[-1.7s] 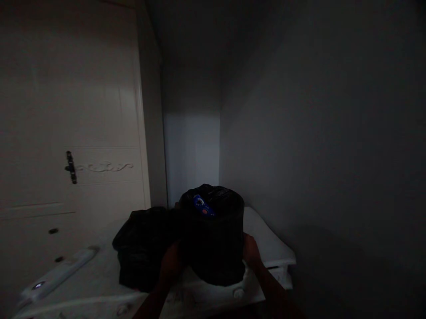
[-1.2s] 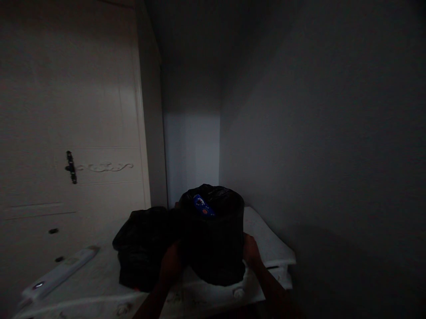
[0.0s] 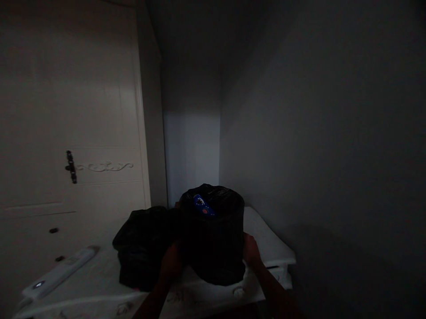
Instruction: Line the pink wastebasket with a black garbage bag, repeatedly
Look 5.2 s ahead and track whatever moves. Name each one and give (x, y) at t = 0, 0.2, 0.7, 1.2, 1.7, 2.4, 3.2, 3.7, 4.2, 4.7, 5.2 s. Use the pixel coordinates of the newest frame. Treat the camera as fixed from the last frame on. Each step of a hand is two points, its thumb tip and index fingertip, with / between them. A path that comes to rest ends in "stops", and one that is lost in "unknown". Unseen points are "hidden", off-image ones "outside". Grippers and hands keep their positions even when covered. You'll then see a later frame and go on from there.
pink plastic wastebasket: hidden hidden hidden hidden hidden (210, 251) (210, 251) (210, 251) (210, 244) (213, 240) (213, 240)
black garbage bag with blue wrapper: (212, 234) (212, 234) (212, 234) (213, 234) (213, 229) (211, 210) (211, 204) (210, 199) stops
left hand: (180, 249)/(185, 241) (181, 249)/(185, 241) (181, 249)/(185, 241) (180, 243)/(186, 239) (180, 235)/(183, 230) (180, 223)/(172, 204) (184, 204)/(187, 212) (181, 211)/(186, 214) unknown

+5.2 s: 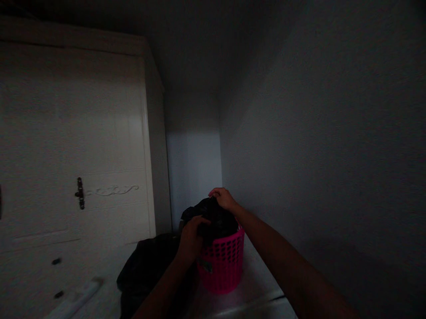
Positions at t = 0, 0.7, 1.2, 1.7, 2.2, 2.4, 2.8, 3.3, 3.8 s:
black garbage bag with blue wrapper: (213, 219) (212, 219) (216, 213) (220, 214) (217, 222) (225, 222) (225, 220) (221, 225) (219, 210)
left hand: (197, 239)/(209, 223) (200, 244)/(212, 230) (183, 219)/(182, 207) (207, 210)/(205, 188) (213, 215)/(214, 208) (207, 215)/(211, 212) (201, 226)/(206, 224) (204, 209)/(200, 207) (207, 192)/(213, 194)
right hand: (213, 194)/(208, 196) (215, 198)/(210, 191) (248, 169)/(244, 163) unknown

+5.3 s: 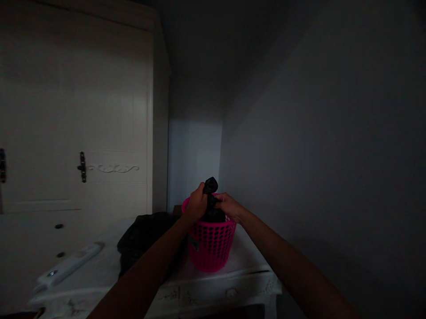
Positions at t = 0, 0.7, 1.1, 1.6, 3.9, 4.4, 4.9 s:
pink plastic wastebasket: (211, 242) (211, 242) (211, 242) (211, 244) (205, 250) stops
black garbage bag with blue wrapper: (212, 206) (208, 209) (205, 210) (206, 201) (247, 233) stops
empty black garbage bag: (143, 239) (143, 239) (143, 239) (143, 239) (118, 235) (225, 189) (198, 205)
left hand: (207, 195)/(209, 192) (209, 188)/(208, 194) (187, 201)/(186, 198) (210, 229)/(213, 225) unknown
right hand: (209, 207)/(208, 205) (213, 202)/(207, 201) (227, 202)/(224, 203) (214, 199)/(211, 198) (222, 203)/(211, 191) unknown

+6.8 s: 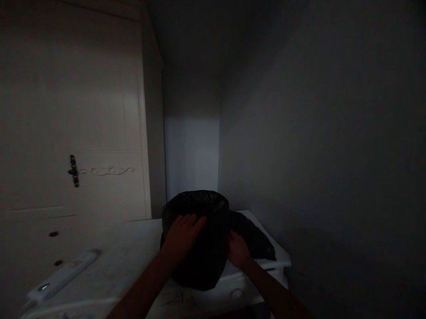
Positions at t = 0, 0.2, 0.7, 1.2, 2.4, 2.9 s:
empty black garbage bag: (198, 239) (190, 228) (194, 221) stops
left hand: (199, 228)/(206, 219) (187, 221)/(194, 212) (188, 220)/(187, 206) (158, 272)/(162, 262) (158, 264)/(156, 254) (157, 264)/(157, 254)

